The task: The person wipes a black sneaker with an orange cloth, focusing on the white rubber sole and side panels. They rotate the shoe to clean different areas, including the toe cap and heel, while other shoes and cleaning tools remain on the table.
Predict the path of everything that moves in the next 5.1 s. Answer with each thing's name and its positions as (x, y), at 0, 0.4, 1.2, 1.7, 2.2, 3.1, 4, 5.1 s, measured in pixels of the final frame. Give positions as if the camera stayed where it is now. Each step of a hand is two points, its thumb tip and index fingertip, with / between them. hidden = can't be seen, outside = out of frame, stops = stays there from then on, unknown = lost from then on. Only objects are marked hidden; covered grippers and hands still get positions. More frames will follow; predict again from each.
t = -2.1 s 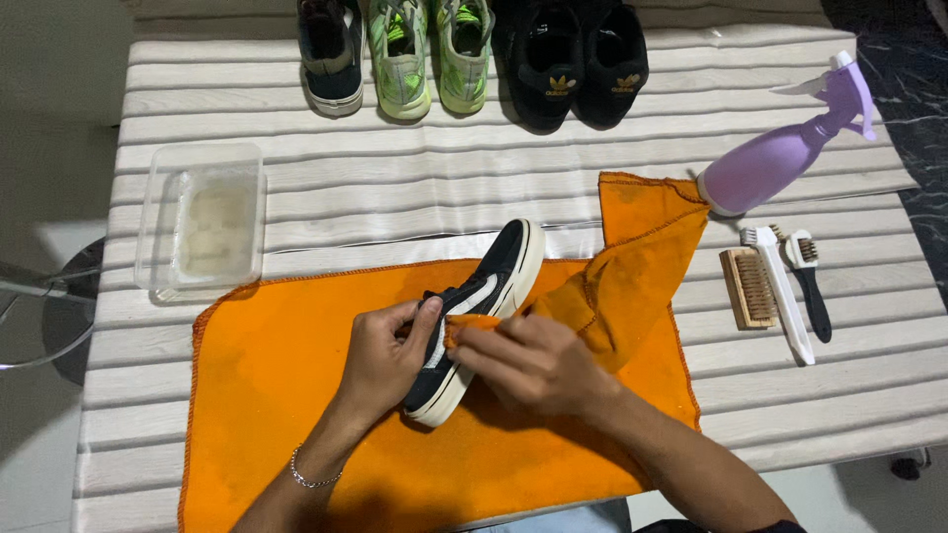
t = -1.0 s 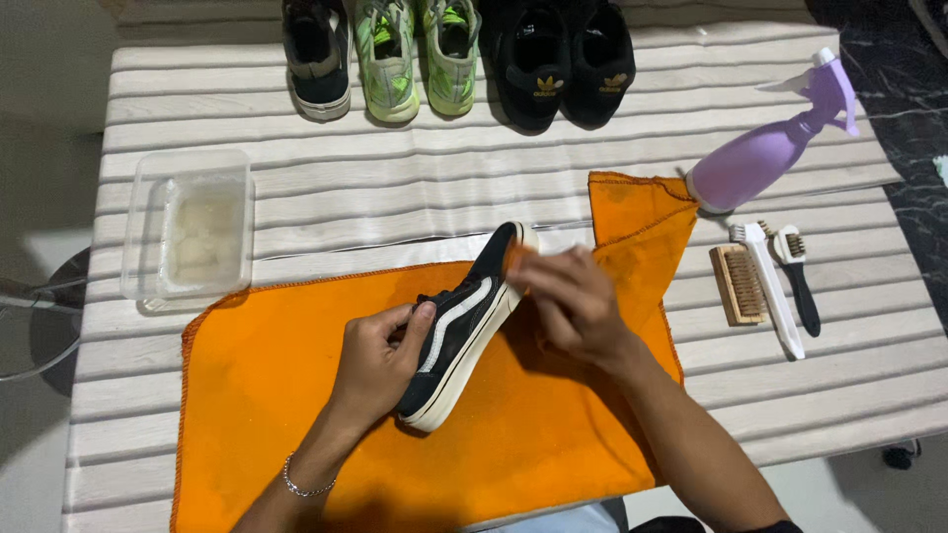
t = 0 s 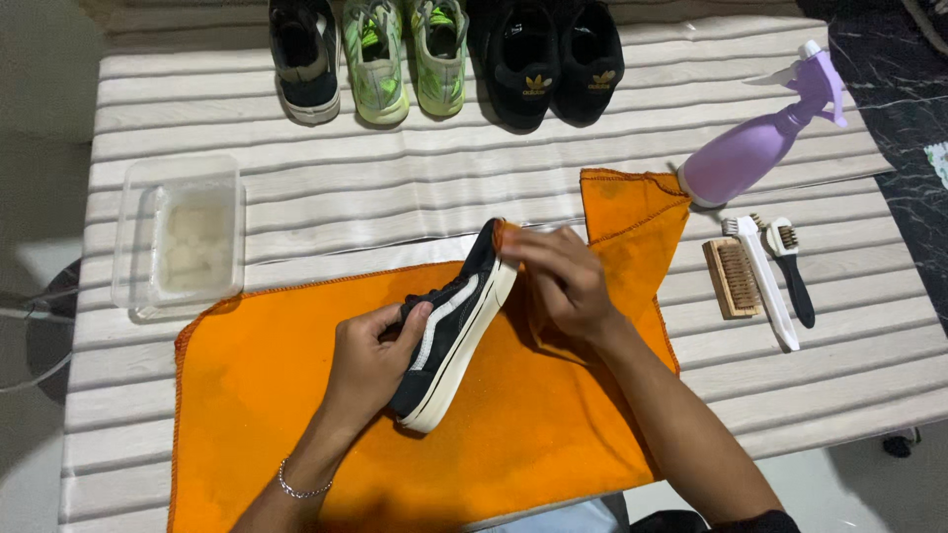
black sneaker with white side stripe: (459, 321) (462, 330) (420, 322) stops
left hand: (421, 309)/(422, 343) (444, 336)/(431, 341) (451, 341)/(376, 342) (423, 327)/(403, 351) (435, 315)/(415, 343) stops
right hand: (533, 255)/(502, 250) (541, 234)/(521, 224) (542, 292)/(513, 301) (543, 307)/(510, 316) (496, 346)/(476, 339) (502, 346)/(486, 348) (516, 386)/(510, 383) (531, 327)/(515, 328)

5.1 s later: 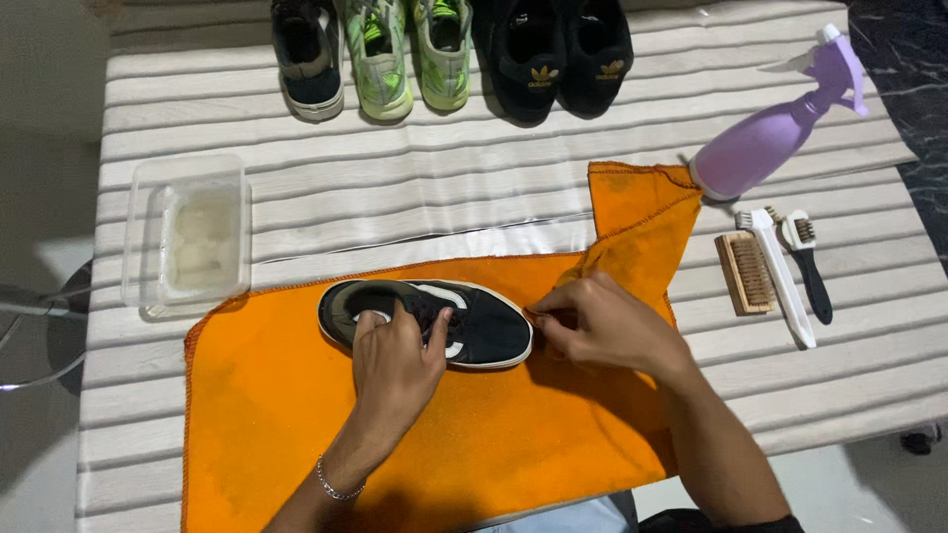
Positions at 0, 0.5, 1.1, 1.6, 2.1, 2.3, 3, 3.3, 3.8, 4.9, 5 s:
black sneaker with white side stripe: (427, 323) (426, 322) (425, 321) (426, 323) (426, 322) (430, 318) (459, 382) (444, 386) (438, 373) stops
small orange wiping cloth: (634, 259) (628, 262) (629, 263) (628, 264) (630, 264) (636, 256) (632, 271) (636, 266) (616, 284) (611, 288) (615, 281)
left hand: (440, 313)/(424, 335) (442, 312)/(424, 332) (442, 313)/(423, 334) (443, 315)/(422, 336) (444, 314)/(422, 336) (451, 322)/(420, 337) (454, 334)/(422, 370) (445, 334)/(416, 362) (437, 298)/(409, 333) (436, 293)/(401, 327) (435, 292)/(402, 325)
right hand: (540, 324)/(524, 325) (533, 381)/(520, 367) (536, 365)/(546, 365) (538, 360)/(539, 359) (535, 359)/(535, 347) (541, 330)/(535, 321) (493, 373)/(479, 363) (502, 321)/(486, 318) (461, 440)/(447, 429) (445, 469)/(440, 462) (465, 430)/(442, 425)

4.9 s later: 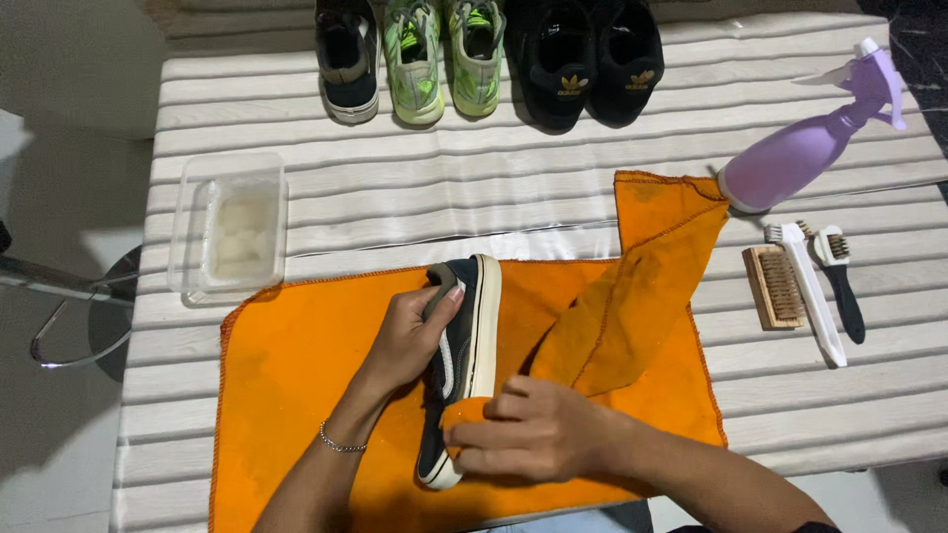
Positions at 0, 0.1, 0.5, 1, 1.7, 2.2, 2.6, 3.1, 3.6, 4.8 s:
small orange wiping cloth: (634, 293) (638, 286) (649, 275) (643, 281) (648, 276) stops
left hand: (459, 292)/(424, 324) (458, 291)/(425, 322) (450, 293)/(453, 340) (472, 301)/(467, 347) (454, 297)/(447, 340) (461, 296)/(441, 338) (451, 289)/(444, 331) stops
right hand: (463, 463)/(458, 456) (484, 426)/(461, 420) (490, 360)/(470, 359) (495, 394)/(472, 395) (497, 372)/(478, 373) (506, 333)/(481, 336) (513, 350)/(476, 352) (512, 272)/(492, 252) (510, 272)/(489, 247) (517, 269)/(486, 248)

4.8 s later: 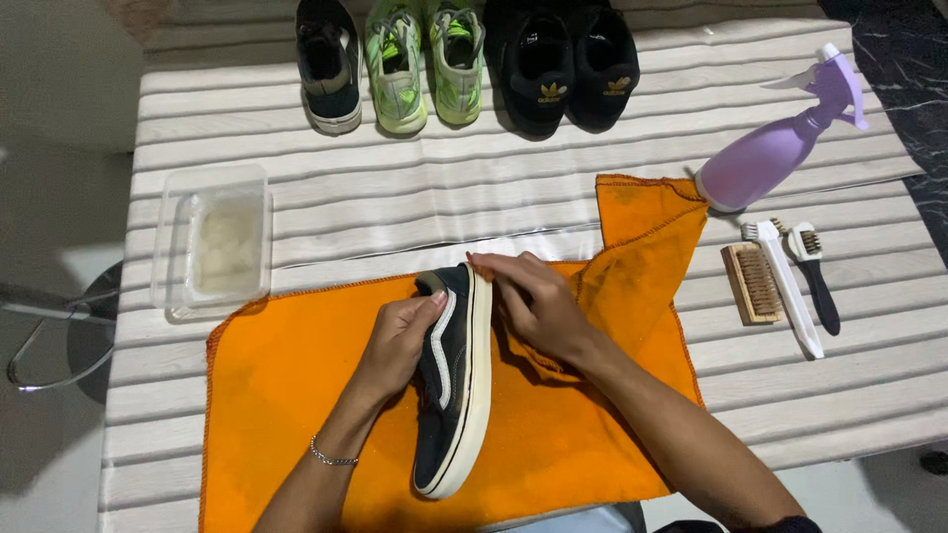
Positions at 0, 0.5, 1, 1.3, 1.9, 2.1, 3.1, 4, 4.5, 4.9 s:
small orange wiping cloth: (633, 274) (633, 273) (627, 280) (611, 293) (625, 281) (628, 278) stops
left hand: (433, 295)/(435, 340) (429, 296)/(435, 338) (430, 293)/(435, 335) (439, 295)/(407, 331) (433, 296)/(432, 340) stops
right hand: (502, 274)/(471, 255) (505, 303)/(472, 297) (493, 372)/(467, 386) (467, 475)/(446, 462) (484, 377)/(457, 379) (497, 348)/(460, 353) (499, 300)/(473, 296) (494, 347)/(471, 338) (493, 310)/(468, 299) (498, 331)/(461, 324)

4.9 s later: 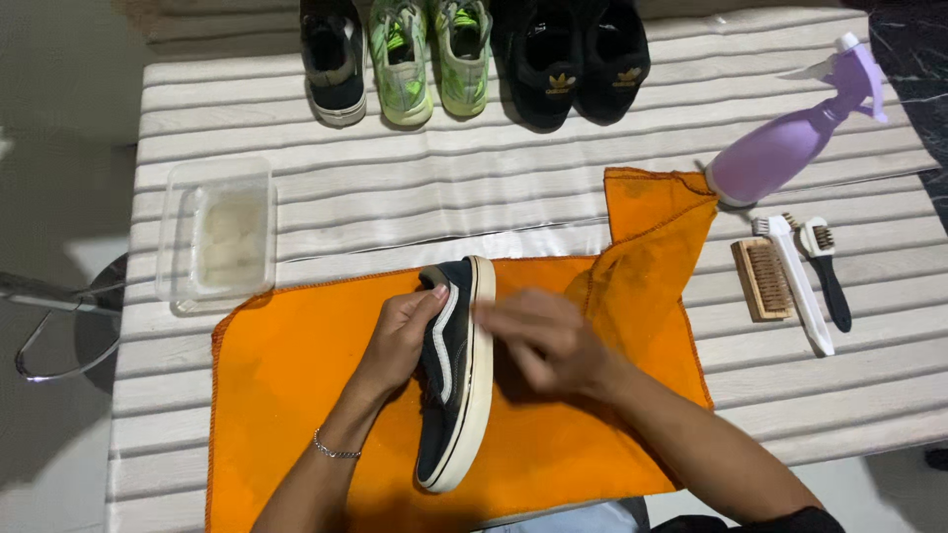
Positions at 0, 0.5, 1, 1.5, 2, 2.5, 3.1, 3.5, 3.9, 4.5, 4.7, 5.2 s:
small orange wiping cloth: (643, 269) (635, 276) (641, 270) (639, 270) (643, 268) (642, 265) (641, 266) (641, 269) (641, 267) (627, 280) (620, 283) (640, 270)
left hand: (437, 290)/(443, 332) (436, 290)/(443, 332) (437, 292)/(443, 327) (436, 289)/(443, 333) (436, 292)/(442, 333) (435, 290)/(443, 334) (438, 291)/(442, 333) (438, 291)/(439, 335) (439, 290)/(442, 334) (446, 291)/(415, 327) (445, 289)/(413, 326) (439, 292)/(440, 334)
right hand: (507, 327)/(470, 320) (505, 390)/(474, 398) (508, 345)/(468, 350) (497, 354)/(469, 349) (508, 311)/(482, 306) (499, 311)/(475, 306) (513, 302)/(480, 288) (502, 297)/(481, 285) (503, 333)/(478, 327) (489, 400)/(471, 415) (461, 456)/(458, 449) (504, 272)/(482, 258)

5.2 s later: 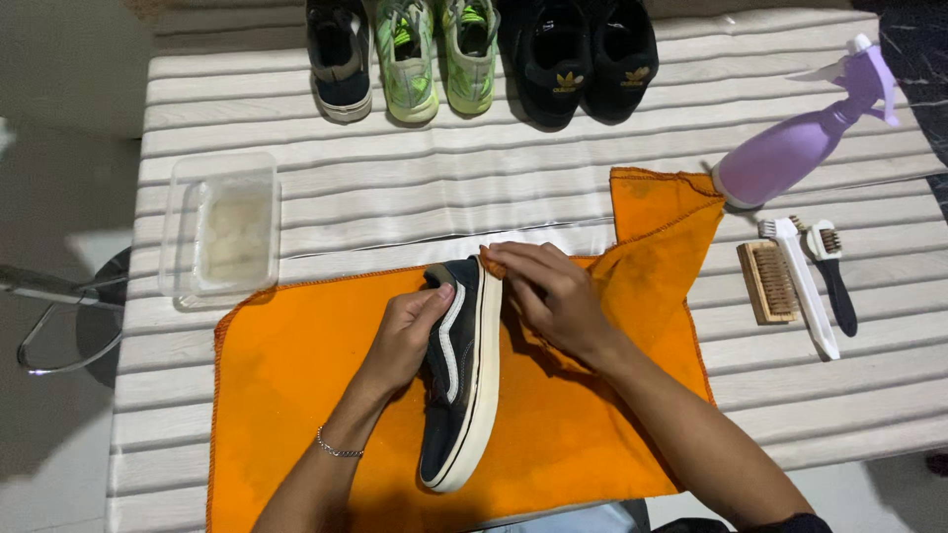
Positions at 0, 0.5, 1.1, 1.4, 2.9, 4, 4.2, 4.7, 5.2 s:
right hand: (508, 270)/(486, 256) (507, 259)/(486, 246) (511, 266)/(482, 255) (508, 270)/(481, 262) (513, 275)/(485, 259) (503, 358)/(487, 355) (506, 355)/(481, 348) (501, 403)/(465, 412) (507, 308)/(482, 299)

